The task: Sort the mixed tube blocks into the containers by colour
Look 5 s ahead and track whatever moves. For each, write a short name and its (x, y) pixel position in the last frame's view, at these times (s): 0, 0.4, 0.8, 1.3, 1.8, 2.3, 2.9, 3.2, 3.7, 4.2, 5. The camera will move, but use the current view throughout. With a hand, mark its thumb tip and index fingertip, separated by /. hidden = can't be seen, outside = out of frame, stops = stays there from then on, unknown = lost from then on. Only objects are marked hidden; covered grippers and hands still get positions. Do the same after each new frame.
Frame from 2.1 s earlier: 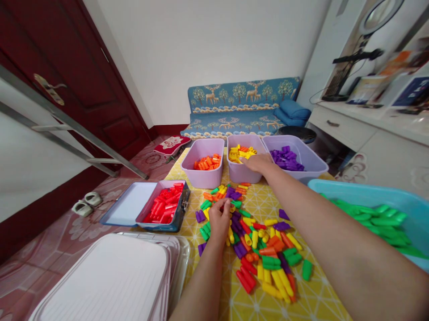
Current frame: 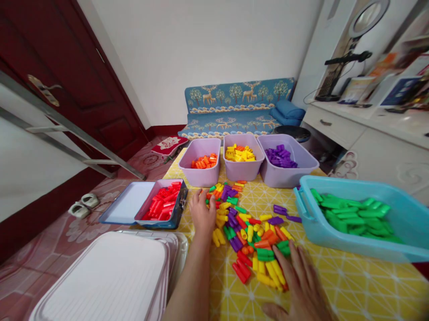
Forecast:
orange tube block: hidden hidden hidden hidden hidden (229, 196) (228, 199) (236, 202) (237, 200) (219, 182) hidden
left hand: (213, 196)/(211, 190) (226, 202)/(223, 195) (225, 199)/(225, 190) (232, 205)/(231, 194) (229, 208)/(231, 196) (228, 200)/(229, 194) (228, 200)/(228, 194) (234, 204)/(233, 198) (237, 206)/(234, 195) (220, 184)/(214, 179) (239, 191)/(237, 182)
right hand: (267, 290)/(277, 247) (250, 247)/(257, 219) (269, 212)/(272, 197) (252, 205)/(246, 201) (236, 202)/(229, 191) (239, 205)/(236, 190) (246, 205)/(244, 214) (237, 206)/(234, 198) (241, 202)/(240, 198) (254, 198)/(250, 196) (252, 199)/(248, 198)

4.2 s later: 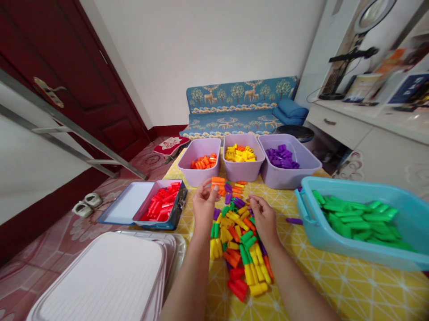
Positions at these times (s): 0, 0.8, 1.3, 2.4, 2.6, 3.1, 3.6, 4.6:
purple tube block: hidden hidden (233, 202) (254, 194) (267, 184) hidden hidden hidden
purple tube block: hidden hidden hidden hidden hidden hidden (228, 209) (248, 205)
left hand: (218, 185)/(212, 179) (239, 192)/(237, 182) (235, 205)/(238, 196) (225, 205)/(226, 197) (226, 205)/(227, 198) (231, 209)/(231, 200) (231, 215)/(235, 197) (219, 202)/(223, 198)
right hand: (253, 200)/(250, 197) (252, 201)/(248, 199) (252, 201)/(248, 199) (253, 197)/(253, 192) (270, 189)/(269, 187) (272, 192)/(266, 188) (250, 209)/(241, 200) (250, 211)/(246, 203)

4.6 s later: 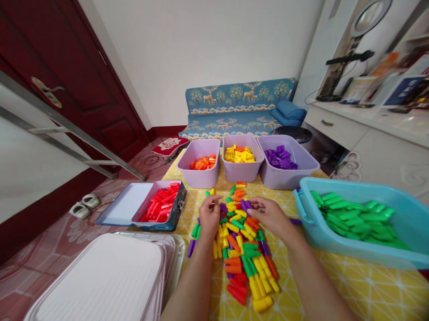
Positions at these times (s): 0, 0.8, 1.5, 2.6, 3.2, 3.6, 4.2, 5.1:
purple tube block: hidden hidden (246, 206) (247, 210) (253, 194) hidden hidden hidden
left hand: (218, 202)/(222, 199) (223, 206)/(215, 191) (231, 203)/(231, 194) (227, 213)/(232, 200) (224, 202)/(228, 198) (225, 205)/(228, 201) (234, 208)/(235, 207) (226, 200)/(231, 201)
right hand: (249, 211)/(245, 204) (246, 206)/(252, 191) (240, 210)/(235, 196) (252, 215)/(243, 207) (257, 195)/(255, 189) (238, 201)/(235, 195) (236, 209)/(236, 205) (242, 200)/(239, 195)

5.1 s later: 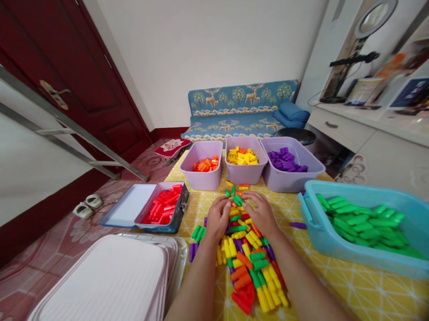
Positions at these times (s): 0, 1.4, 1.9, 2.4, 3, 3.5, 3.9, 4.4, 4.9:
pile of mixed tube blocks: (245, 250) (245, 250) (244, 249) (246, 251) (244, 236) stops
left hand: (229, 202)/(234, 203) (225, 200)/(231, 201) (225, 200)/(230, 199) (224, 244)/(215, 225) (254, 236)/(246, 212) (247, 230)/(243, 211) stops
right hand: (245, 202)/(242, 197) (237, 190)/(239, 190) (253, 233)/(249, 219) (268, 305)/(273, 260) (254, 244)/(249, 220) (252, 243)/(250, 218) stops

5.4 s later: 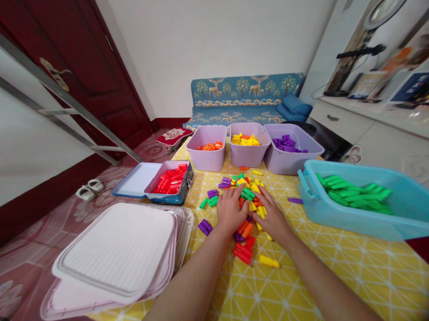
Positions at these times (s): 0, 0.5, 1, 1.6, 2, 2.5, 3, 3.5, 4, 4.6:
left hand: (247, 202)/(245, 185) (247, 201)/(246, 184) (248, 201)/(245, 184) (248, 201)/(245, 184) (247, 202)/(244, 185) (248, 202)/(244, 185) (245, 201)/(243, 185) (235, 192)/(236, 185) stops
right hand: (252, 211)/(252, 191) (253, 210)/(253, 191) (253, 210)/(253, 190) (252, 210)/(252, 191) (253, 209)/(253, 191) (252, 209)/(252, 191) (252, 208)/(253, 194) (252, 207)/(250, 194) (253, 201)/(251, 194) (254, 201)/(250, 199)

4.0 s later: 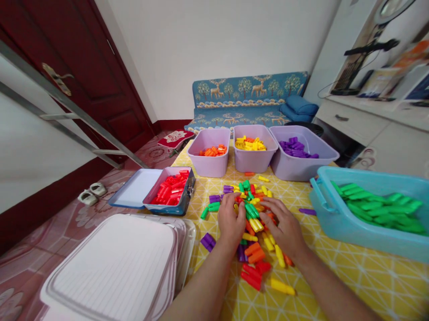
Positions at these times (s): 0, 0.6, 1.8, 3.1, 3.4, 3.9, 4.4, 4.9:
green tube block: (251, 210) (251, 210) (251, 210) (251, 210) (250, 207) (327, 171) hidden hidden
left hand: (240, 203)/(243, 196) (241, 204)/(244, 197) (242, 204)/(245, 198) (242, 202)/(246, 197) (243, 203)/(246, 198) (244, 204)/(248, 199) (243, 204)/(246, 197) (248, 209)/(250, 197)
right hand: (262, 214)/(259, 205) (262, 214)/(257, 211) (262, 213)/(257, 211) (260, 215)/(259, 204) (253, 212)/(249, 200) (330, 181)/(318, 178) (254, 193)/(244, 179) (261, 208)/(251, 198)

